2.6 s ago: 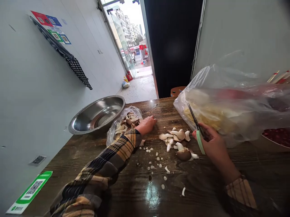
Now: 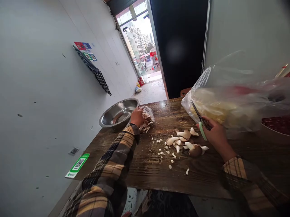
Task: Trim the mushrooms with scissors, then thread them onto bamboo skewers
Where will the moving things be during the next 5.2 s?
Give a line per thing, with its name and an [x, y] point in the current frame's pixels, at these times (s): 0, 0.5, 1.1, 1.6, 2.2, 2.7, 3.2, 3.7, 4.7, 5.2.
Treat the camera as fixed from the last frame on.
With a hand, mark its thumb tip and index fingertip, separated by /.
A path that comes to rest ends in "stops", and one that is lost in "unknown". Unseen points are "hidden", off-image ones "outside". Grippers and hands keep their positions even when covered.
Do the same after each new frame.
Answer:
green-handled scissors: [201, 121] [201, 121] [201, 121] [200, 120] [170, 107] [163, 91] [169, 93] [177, 99] [191, 102] [191, 120]
small clear plastic bag of mushroom pieces: [145, 119] [142, 118] [155, 119] [154, 117] [154, 118] [146, 111] [148, 116] [152, 118] [159, 111] [159, 111]
left hand: [144, 115]/[144, 111] [156, 115]/[156, 115] [163, 104]/[163, 101] [156, 133]/[158, 130] [153, 134]/[154, 135] [134, 119]/[135, 122] [136, 122]/[138, 118] [138, 125]/[136, 120] [145, 104]/[145, 105] [156, 125]/[161, 117]
right hand: [197, 124]/[200, 118] [197, 124]/[200, 117] [197, 124]/[200, 117] [195, 126]/[201, 118] [167, 111]/[172, 108] [160, 97]/[163, 92] [165, 100]/[168, 94] [172, 106]/[176, 100] [183, 105]/[190, 100] [188, 124]/[184, 113]

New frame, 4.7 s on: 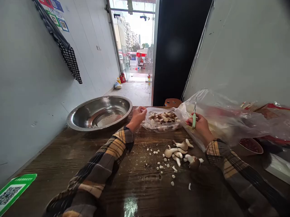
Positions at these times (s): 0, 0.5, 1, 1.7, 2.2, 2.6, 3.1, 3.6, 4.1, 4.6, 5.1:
green-handled scissors: [194, 116] [195, 133] [184, 131] [198, 127] [224, 161] [212, 179] [199, 156] [180, 143] [181, 151] [181, 152] [182, 154]
brown-capped mushroom with white stem: [170, 153] [170, 153] [170, 153] [170, 153] [170, 153] [172, 146] [168, 145] [163, 144] [164, 142] [166, 143] [166, 144]
left hand: [147, 109]/[146, 109] [158, 134]/[164, 126] [155, 132]/[158, 127] [156, 130]/[158, 124] [161, 141]/[163, 136] [174, 149]/[172, 147] [170, 146]/[171, 145] [164, 142]/[167, 144] [168, 144]/[167, 144] [170, 146]/[169, 146] [170, 147]/[170, 148]
right hand: [188, 117]/[193, 113] [192, 136]/[189, 126] [184, 132]/[181, 126] [195, 129]/[196, 125] [221, 161]/[218, 149] [205, 182]/[200, 164] [194, 155]/[193, 144] [180, 147]/[177, 136] [182, 157]/[178, 145] [182, 159]/[177, 145] [182, 161]/[176, 147]

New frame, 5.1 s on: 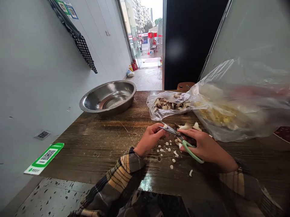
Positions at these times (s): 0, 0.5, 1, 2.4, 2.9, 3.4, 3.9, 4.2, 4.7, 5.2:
green-handled scissors: [182, 139] [182, 139] [183, 141] [185, 133] [182, 138] [183, 138] [183, 139] [182, 139] [183, 139] [185, 128]
brown-capped mushroom with white stem: [164, 127] [162, 127] [163, 130] [161, 126] [157, 122] [156, 122] [158, 124] [158, 124] [158, 123] [163, 127]
left hand: [168, 131]/[168, 132] [168, 130]/[167, 134] [169, 133]/[167, 138] [161, 128]/[160, 121] [159, 127]/[157, 119] [156, 125]/[152, 118] [159, 126]/[155, 120] [158, 126]/[155, 120] [158, 125]/[155, 119] [162, 129]/[160, 123]
right hand: [182, 147]/[177, 132] [182, 146]/[177, 134] [184, 147]/[177, 139] [182, 141]/[180, 127] [182, 146]/[178, 134] [183, 146]/[178, 132] [182, 148]/[178, 133] [182, 147]/[178, 134] [183, 147]/[178, 136] [180, 136]/[181, 124]

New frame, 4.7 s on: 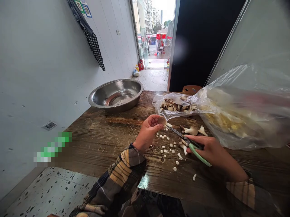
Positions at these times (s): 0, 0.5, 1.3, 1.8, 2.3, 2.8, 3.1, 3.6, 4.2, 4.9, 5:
green-handled scissors: [188, 142] [191, 131] [177, 130] [181, 131] [194, 125] [200, 123] [216, 120] [208, 119] [197, 127] [183, 133] [181, 133]
brown-capped mushroom with white stem: [164, 123] [169, 127] [170, 131] [172, 130] [175, 119] hidden hidden hidden hidden hidden hidden
brown-capped mushroom with white stem: [191, 131] [191, 131] [191, 131] [191, 131] [191, 131] [191, 131] [191, 131] [180, 125] [164, 117] [159, 117] [157, 116]
left hand: [164, 125]/[161, 119] [169, 129]/[166, 123] [172, 138]/[173, 129] [174, 135]/[173, 126] [178, 118]/[175, 118] [175, 115]/[177, 107] [179, 124]/[181, 123] [188, 128]/[188, 129] [168, 122]/[166, 121] [163, 121]/[162, 120] [162, 121]/[161, 119]
right hand: [188, 149]/[183, 137] [186, 138]/[187, 126] [176, 137]/[176, 127] [178, 136]/[178, 127] [189, 128]/[191, 120] [196, 124]/[197, 117] [210, 120]/[211, 113] [203, 122]/[205, 115] [192, 129]/[194, 119] [181, 140]/[181, 128] [180, 141]/[180, 130]

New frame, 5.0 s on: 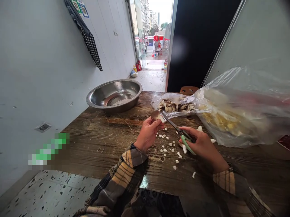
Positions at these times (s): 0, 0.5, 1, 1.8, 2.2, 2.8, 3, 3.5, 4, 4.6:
green-handled scissors: [180, 133] [180, 135] [181, 135] [181, 135] [180, 135] [182, 136] [182, 136] [189, 128] [181, 127] [184, 129]
brown-capped mushroom with white stem: [157, 116] [156, 116] [158, 116] [158, 117] [159, 117] [160, 118] [160, 118] [165, 123] [175, 129] [173, 128]
left hand: [162, 120]/[161, 119] [163, 120]/[159, 116] [162, 120]/[160, 118] [162, 120]/[159, 120] [163, 121]/[161, 121] [164, 121]/[162, 123] [163, 121]/[161, 122] [168, 126]/[166, 125] [180, 134]/[177, 135] [177, 131]/[175, 131]
right hand: [180, 140]/[179, 130] [179, 143]/[177, 131] [180, 141]/[178, 131] [180, 143]/[178, 130] [179, 142]/[178, 130] [181, 143]/[179, 132] [181, 143]/[179, 132] [184, 133]/[185, 123] [178, 134]/[179, 124] [179, 134]/[181, 124]

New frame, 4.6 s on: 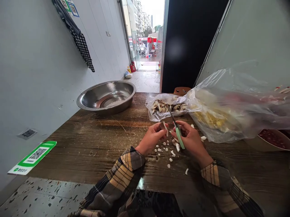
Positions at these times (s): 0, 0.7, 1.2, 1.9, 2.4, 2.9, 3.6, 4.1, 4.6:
green-handled scissors: [176, 128] [192, 118] [192, 118] [180, 130] [177, 131] [175, 135] [174, 136] stops
brown-capped mushroom with white stem: [166, 128] [161, 107] hidden hidden hidden hidden hidden hidden hidden
small brown-capped mushroom with white stem: hidden [180, 128] [178, 125] [157, 122] [151, 119] [150, 119] [152, 121] stops
left hand: [169, 130]/[168, 131] [163, 111]/[165, 102] [172, 127]/[175, 128] [156, 123]/[155, 120] [152, 122]/[150, 122] [151, 122]/[149, 120] [153, 123]/[151, 120] [154, 124]/[153, 121] [154, 124]/[154, 119]
right hand: [172, 133]/[174, 123] [186, 122]/[189, 116] [187, 121]/[189, 116] [177, 133]/[176, 124] [175, 138]/[173, 128] [174, 143]/[172, 130] [174, 144]/[171, 131] [175, 144]/[172, 133] [175, 144]/[172, 134]

